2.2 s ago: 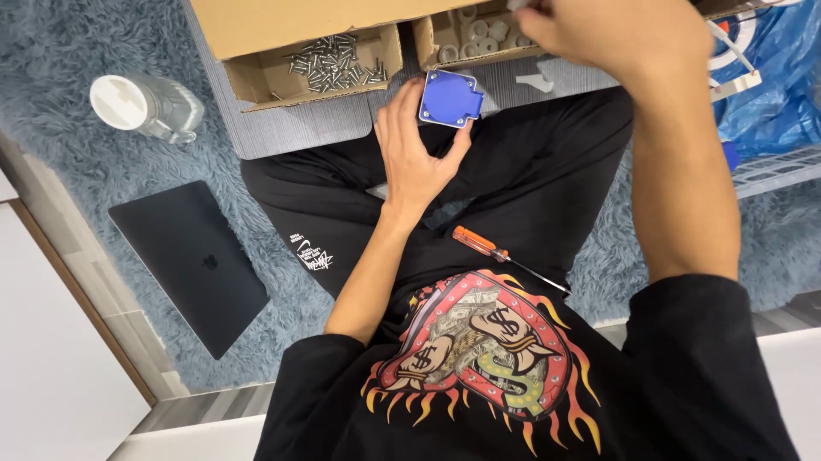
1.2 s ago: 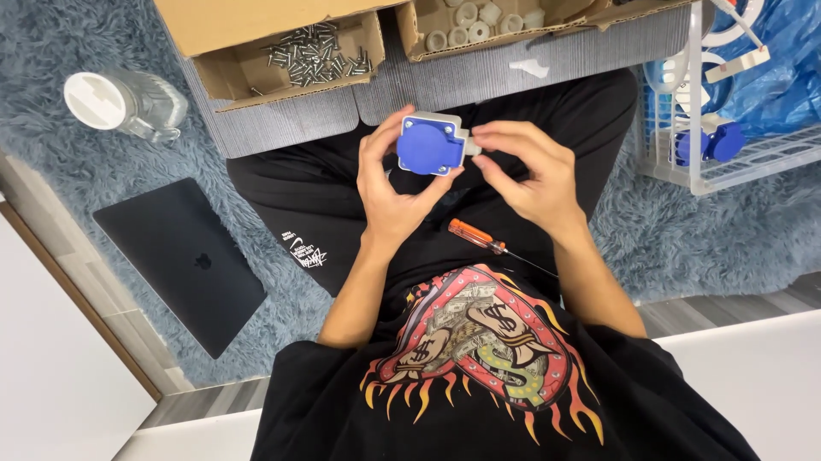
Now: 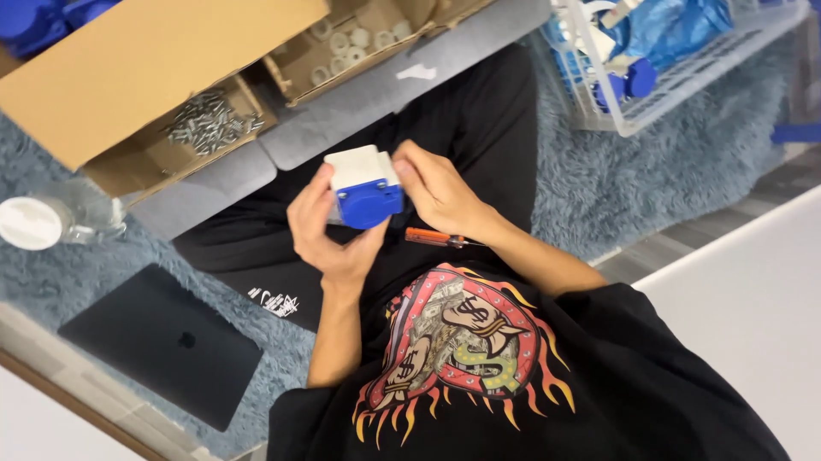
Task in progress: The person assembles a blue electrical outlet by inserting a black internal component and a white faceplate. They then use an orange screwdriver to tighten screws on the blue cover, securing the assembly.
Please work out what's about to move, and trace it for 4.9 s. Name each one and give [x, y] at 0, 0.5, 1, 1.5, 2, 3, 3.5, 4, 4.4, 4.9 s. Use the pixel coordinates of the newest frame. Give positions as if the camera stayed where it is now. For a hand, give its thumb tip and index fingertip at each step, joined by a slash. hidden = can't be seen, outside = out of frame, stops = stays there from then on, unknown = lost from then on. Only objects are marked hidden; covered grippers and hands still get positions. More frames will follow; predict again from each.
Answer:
assembled white outlet box with blue lid: [364, 187] [386, 178] [377, 207] [377, 205] [371, 200] [369, 213] [378, 214] [378, 210] [375, 218] [383, 209]
left hand: [387, 194]/[331, 197] [401, 221]/[343, 160] [384, 231]/[350, 185] [390, 237]/[348, 175] [380, 231]/[358, 191] [385, 246]/[341, 182] [399, 254]/[340, 187] [393, 242]/[354, 193] [375, 235]/[343, 173] [403, 233]/[365, 194]
right hand: [399, 160]/[393, 171] [405, 184]/[390, 132] [410, 250]/[388, 158] [395, 232]/[388, 174] [402, 207]/[382, 150] [399, 237]/[377, 171] [402, 223]/[386, 166] [410, 216]/[380, 154] [394, 240]/[378, 210] [405, 208]/[385, 160]

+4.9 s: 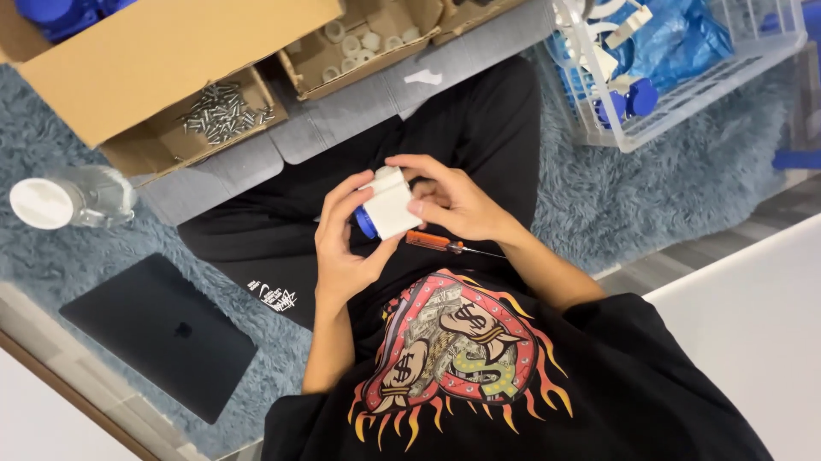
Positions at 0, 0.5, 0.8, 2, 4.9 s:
assembled white outlet box with blue lid: [386, 205] [387, 202] [390, 203] [389, 209] [606, 142]
left hand: [404, 229]/[370, 188] [409, 229]/[375, 182] [415, 238]/[359, 170] [384, 230]/[366, 174] unknown
right hand: [408, 206]/[391, 159] [410, 219]/[389, 155] [405, 214]/[389, 168] [406, 228]/[388, 181] [307, 72]/[357, 76]

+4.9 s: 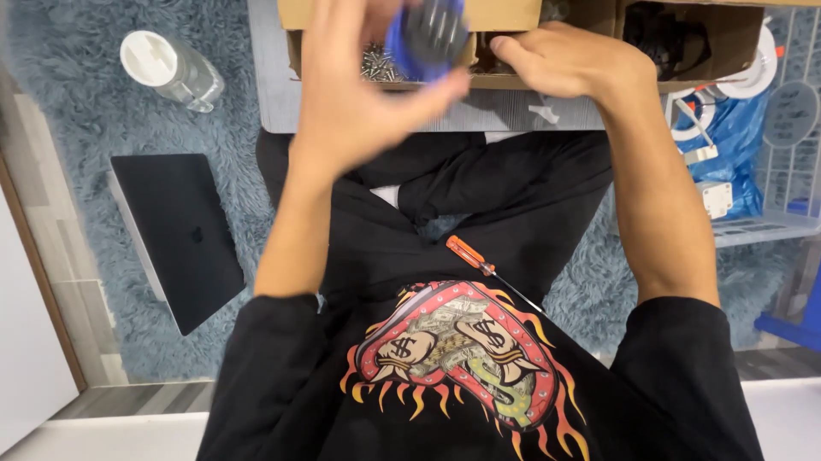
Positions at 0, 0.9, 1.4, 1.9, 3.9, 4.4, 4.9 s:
blue socket cover with black insert: hidden [412, 160] [416, 171] [393, 153] [465, 117] [462, 110] [462, 110]
white outlet housing: hidden hidden hidden [711, 31] [611, 112] stops
black square gasket: hidden hidden hidden hidden hidden [667, 98] [506, 126]
right hand: [498, 39]/[517, 67] [622, 28]/[602, 39] [721, 14]/[697, 3] [738, 33]/outside unknown

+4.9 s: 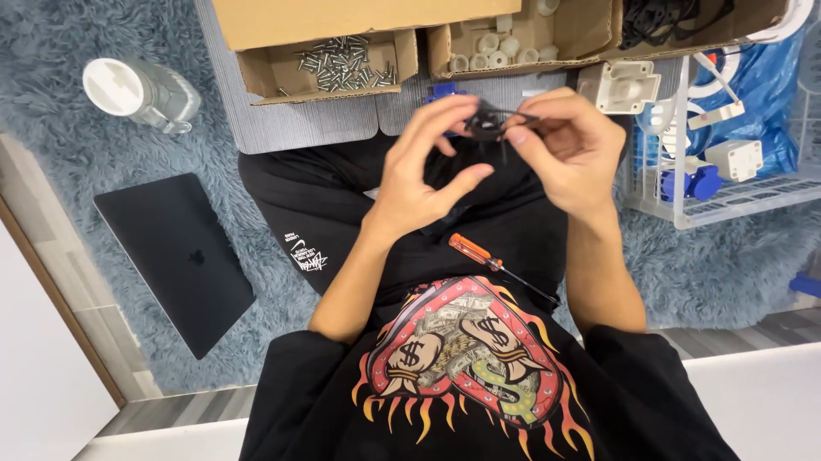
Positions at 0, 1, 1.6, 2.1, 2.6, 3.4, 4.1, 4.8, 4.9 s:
blue socket cover with black insert: [444, 93] [444, 93] [444, 93] [447, 106] [449, 110] [449, 112] [450, 126] [460, 155] [460, 159]
black square gasket: [494, 124] [616, 188] [464, 144] [449, 107] [449, 110] [448, 114] [450, 131] [461, 159] [462, 163]
left hand: [487, 165]/[472, 112] [606, 206]/[627, 169] [452, 157]/[460, 153] [430, 122]/[439, 117] [437, 124]/[441, 121] [432, 134]/[436, 135] [457, 146]/[436, 107] [469, 183]/[445, 134] [452, 176]/[439, 145]
right hand: [513, 130]/[526, 116] [610, 175]/[627, 178] [481, 159]/[485, 158] [466, 116]/[468, 113] [464, 111]/[464, 110] [469, 121]/[467, 127] [481, 118]/[476, 113] [477, 143]/[479, 138] [478, 150]/[480, 145]

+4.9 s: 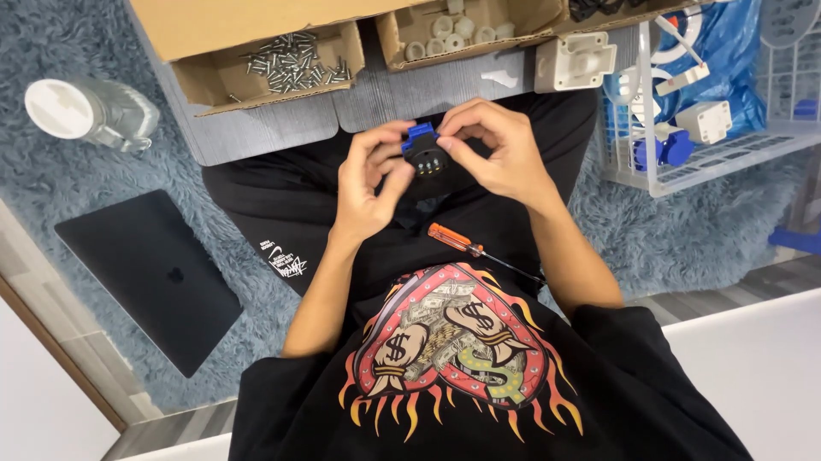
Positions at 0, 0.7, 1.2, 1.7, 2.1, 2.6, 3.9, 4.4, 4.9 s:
blue socket cover with black insert: [425, 151] [409, 174] [388, 166] [421, 163] [427, 171] [422, 190] [390, 183] stops
white outlet housing: [575, 63] [575, 63] [575, 82] [447, 151] [430, 149] [415, 162] [396, 156] stops
black square gasket: [425, 155] [413, 177] [393, 167] hidden hidden hidden hidden hidden hidden
left hand: [416, 170]/[400, 139] [389, 171]/[383, 180] [387, 187]/[362, 165] [432, 184]/[424, 150] [438, 191]/[438, 164] [433, 204]/[411, 138] [390, 189]/[375, 142] [381, 185]/[369, 139] [384, 188]/[376, 143]
right hand: [439, 141]/[440, 135] [566, 93]/[622, 55] [538, 102]/[606, 55] [409, 169]/[436, 122] [412, 169]/[429, 133] [406, 206]/[419, 156] unknown

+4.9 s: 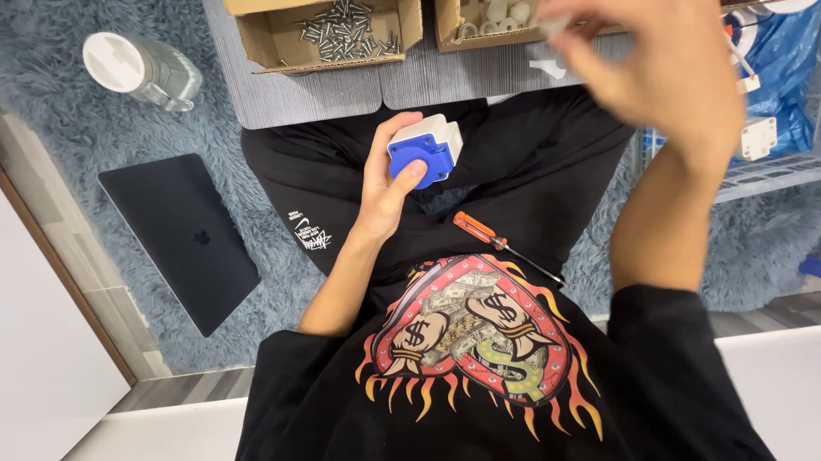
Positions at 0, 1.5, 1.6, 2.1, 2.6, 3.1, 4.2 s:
blue socket cover with black insert: [419, 160] [432, 171] [432, 170] [447, 185] [471, 208] [458, 110] [451, 85]
white outlet housing: [434, 133] [436, 143] [436, 143] [444, 157] [466, 183] [441, 106] [440, 87]
small white threaded cap: [553, 26] [468, 152] [466, 151] hidden hidden hidden hidden
orange screwdriver: [495, 241] [495, 241] [495, 241] [495, 241] [495, 241] [487, 235] [437, 33]
left hand: [421, 163]/[417, 120] [440, 179]/[428, 126] [442, 181]/[428, 126] [463, 200]/[439, 137] [484, 217]/[487, 163] [474, 134]/[444, 78] [472, 134]/[418, 82]
right hand: [560, 29]/[546, 14] [465, 161]/[467, 153] [465, 161]/[466, 149] [482, 153]/[472, 152] [482, 141]/[474, 183] [474, 242]/[485, 222] [455, 43]/[505, 20]

